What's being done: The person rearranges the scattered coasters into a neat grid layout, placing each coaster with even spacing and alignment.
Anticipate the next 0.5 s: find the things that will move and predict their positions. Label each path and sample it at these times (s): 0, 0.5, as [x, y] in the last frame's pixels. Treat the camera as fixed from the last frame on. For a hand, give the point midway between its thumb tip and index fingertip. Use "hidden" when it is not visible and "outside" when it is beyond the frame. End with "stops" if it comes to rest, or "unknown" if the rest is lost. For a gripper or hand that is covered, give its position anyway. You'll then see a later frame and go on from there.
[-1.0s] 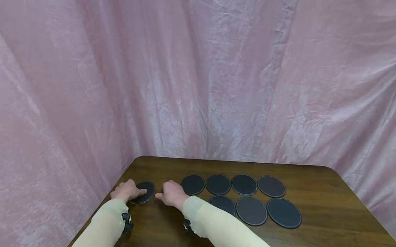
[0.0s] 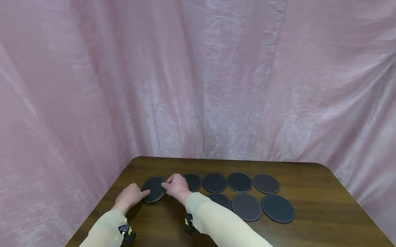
round black coaster: [153, 189] [177, 194]
left hand: [144, 195] [164, 197]
right hand: [162, 187] [186, 189]

